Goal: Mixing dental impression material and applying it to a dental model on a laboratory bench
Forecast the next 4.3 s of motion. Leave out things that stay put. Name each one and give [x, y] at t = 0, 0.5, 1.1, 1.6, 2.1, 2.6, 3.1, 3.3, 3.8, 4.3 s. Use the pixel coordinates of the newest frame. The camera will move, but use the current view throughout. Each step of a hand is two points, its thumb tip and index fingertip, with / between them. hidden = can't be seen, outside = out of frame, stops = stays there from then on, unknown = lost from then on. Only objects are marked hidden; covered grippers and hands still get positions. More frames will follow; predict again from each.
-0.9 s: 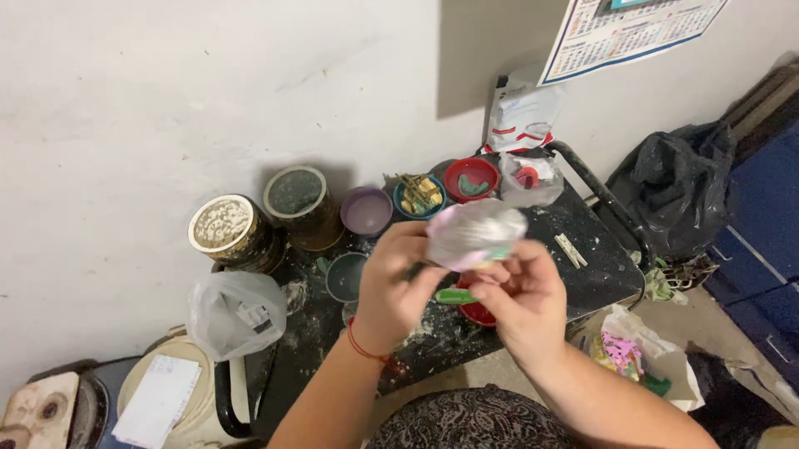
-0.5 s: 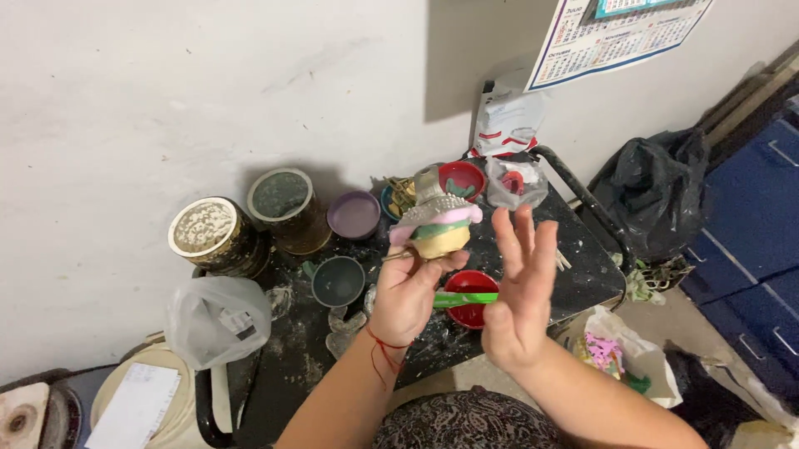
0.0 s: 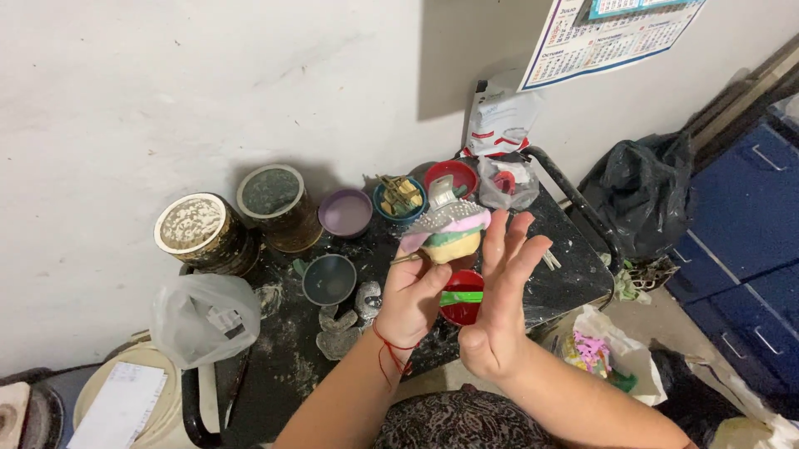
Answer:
dental model with metal tray of pink impression material: [447, 227] [433, 224] [450, 222] [450, 225] [450, 214] [454, 219] [462, 233] [459, 233] [459, 241] [434, 227]
left hand: [446, 270]/[442, 238] [437, 260]/[424, 233] [439, 253]/[433, 243] [435, 253]/[423, 256] [426, 253]/[419, 248] [433, 252]/[428, 254] [444, 267]/[433, 264] [443, 266]/[431, 261] [446, 271]/[434, 266] [432, 269]/[431, 242]
right hand: [474, 334]/[537, 236] [500, 324]/[573, 227] [427, 325]/[511, 235] [457, 341]/[531, 231] [426, 345]/[412, 276] [449, 304]/[446, 250] [484, 349]/[483, 259] [516, 364]/[549, 271] [476, 352]/[529, 268] [585, 308]/[665, 222]

